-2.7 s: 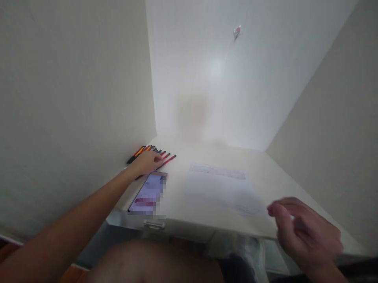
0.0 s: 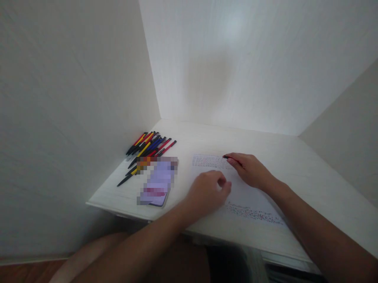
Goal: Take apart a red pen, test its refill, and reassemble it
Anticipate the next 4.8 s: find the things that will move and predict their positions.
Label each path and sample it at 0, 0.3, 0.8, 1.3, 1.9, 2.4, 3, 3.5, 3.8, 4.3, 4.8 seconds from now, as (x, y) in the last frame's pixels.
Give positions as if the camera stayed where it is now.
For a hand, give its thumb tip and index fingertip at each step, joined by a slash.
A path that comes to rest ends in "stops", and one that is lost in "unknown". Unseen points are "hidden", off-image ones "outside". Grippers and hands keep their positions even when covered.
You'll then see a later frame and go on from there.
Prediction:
red pen barrel: (234, 160) (222, 167) (226, 178) (229, 179) (226, 178) (229, 171) (225, 171) (222, 168) (225, 170) (225, 172) (228, 172)
black pen clip cap: (226, 156) (215, 166) (221, 174) (222, 175) (218, 177) (215, 176) (218, 177) stops
black tapered pen grip: hidden hidden hidden hidden hidden hidden (244, 164) (238, 159) (240, 155) stops
left hand: (230, 185)/(225, 188) (218, 169)/(214, 182) (219, 177)/(217, 184) (220, 177)/(216, 186) (217, 175)/(213, 184) (212, 177)/(210, 176) (219, 175)/(217, 177) (217, 175)/(216, 175) (221, 179)/(216, 184) (224, 181)/(214, 187) (225, 179)/(217, 193)
right hand: (229, 161)/(222, 160) (219, 172)/(215, 170) (223, 182)/(219, 183) (223, 183)/(224, 189) (224, 180)/(226, 186) (230, 172)/(226, 175) (234, 167)/(234, 169) (238, 150)/(235, 161) stops

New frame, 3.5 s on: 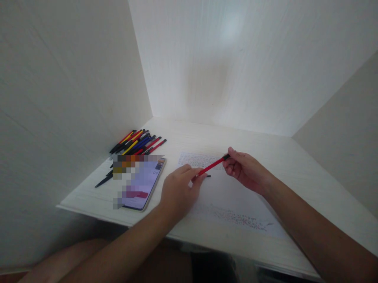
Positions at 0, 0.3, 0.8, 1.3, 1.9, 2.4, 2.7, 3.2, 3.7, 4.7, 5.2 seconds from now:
red pen barrel: (210, 167) (213, 169) (213, 172) (216, 171) (216, 165) (209, 170) (210, 171) (212, 168) (210, 169) (205, 175) (200, 173)
black tapered pen grip: (227, 157) (229, 153) (228, 154) (229, 155) (230, 152) (226, 162) (228, 163) (229, 162) (223, 166) (222, 168) (230, 161)
left hand: (204, 175)/(204, 174) (208, 179)/(203, 185) (212, 181)/(202, 188) (212, 179)/(204, 194) (208, 174)/(210, 182) (206, 176)/(206, 172) (207, 176)/(206, 172) (201, 168)/(202, 184) (201, 171)/(204, 175) (207, 177)/(206, 173) (202, 174)/(207, 172)
right hand: (227, 148)/(224, 159) (225, 150)/(221, 159) (226, 148)/(221, 159) (226, 149)/(223, 160) (231, 147)/(224, 153) (226, 153)/(230, 163) (224, 158)/(229, 165) (227, 165)/(227, 159) (225, 169)/(225, 162) (220, 175)/(217, 171) (230, 165)/(229, 163)

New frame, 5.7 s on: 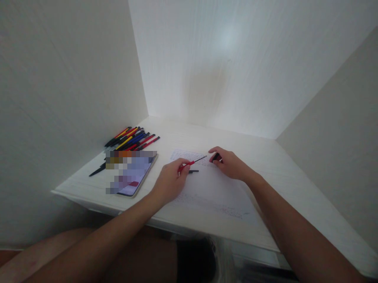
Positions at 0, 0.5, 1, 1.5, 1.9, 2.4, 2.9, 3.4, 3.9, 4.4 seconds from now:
red pen barrel: (186, 164) (186, 165) (188, 168) (177, 162) (175, 163) (176, 156) (181, 165) (178, 167) (176, 170) hidden
black tapered pen grip: (215, 158) (210, 159) (205, 167) (205, 167) (205, 167) (205, 167) (205, 167) (205, 167) (208, 167) (202, 163)
thin ink refill: (200, 160) (200, 160) (200, 163) (208, 158) (207, 161) (209, 156) (216, 147) stops
left hand: (189, 165)/(193, 164) (188, 165)/(193, 164) (192, 169)/(196, 166) (184, 162)/(183, 159) (183, 163)/(179, 165) (182, 159)/(179, 161) (181, 165)/(180, 167) (189, 172)/(195, 165) (212, 190)/(211, 170) (203, 179)/(204, 170)
right hand: (216, 162)/(209, 154) (211, 163)/(210, 164) (204, 164)/(200, 161) (212, 159)/(210, 162) (210, 162)/(208, 166) (210, 157)/(209, 159) (214, 150)/(214, 151) stops

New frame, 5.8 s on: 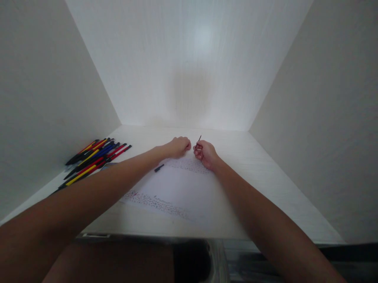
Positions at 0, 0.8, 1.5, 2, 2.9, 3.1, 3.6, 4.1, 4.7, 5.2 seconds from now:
thin ink refill: (198, 143) (192, 146) (191, 144) (192, 141) (208, 142) (213, 147) (216, 154) (217, 159) stops
left hand: (187, 148)/(187, 150) (167, 169)/(174, 166) (162, 185)/(171, 180) (159, 206)/(171, 205) (156, 205)/(166, 204) (154, 201)/(165, 190) (187, 207)/(189, 195) (206, 203)/(209, 186) stops
right hand: (197, 143)/(199, 145) (192, 148)/(196, 151) (191, 147)/(194, 153) (192, 143)/(194, 147) (200, 141)/(203, 141) (206, 143)/(211, 144) (205, 158)/(207, 159) (205, 166)/(206, 165) stops

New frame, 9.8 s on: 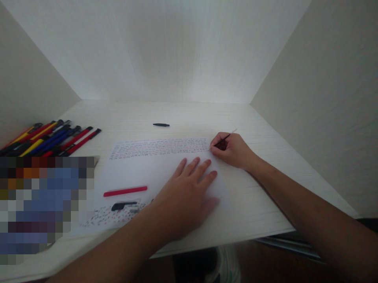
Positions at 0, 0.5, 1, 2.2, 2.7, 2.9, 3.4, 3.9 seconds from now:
red pen barrel: (125, 191) (125, 191) (125, 191) (125, 191) (125, 191) (129, 191) (139, 189) (116, 189)
thin ink refill: (224, 138) (226, 137) (230, 130) (203, 190) (217, 183) (185, 139) (156, 129) (158, 127)
right hand: (212, 149)/(213, 149) (213, 149)/(214, 147) (217, 132)/(219, 132) (185, 200)/(183, 202) (192, 183)/(193, 181) (161, 142)/(163, 139) (143, 138)/(145, 137) (142, 137)/(147, 135)

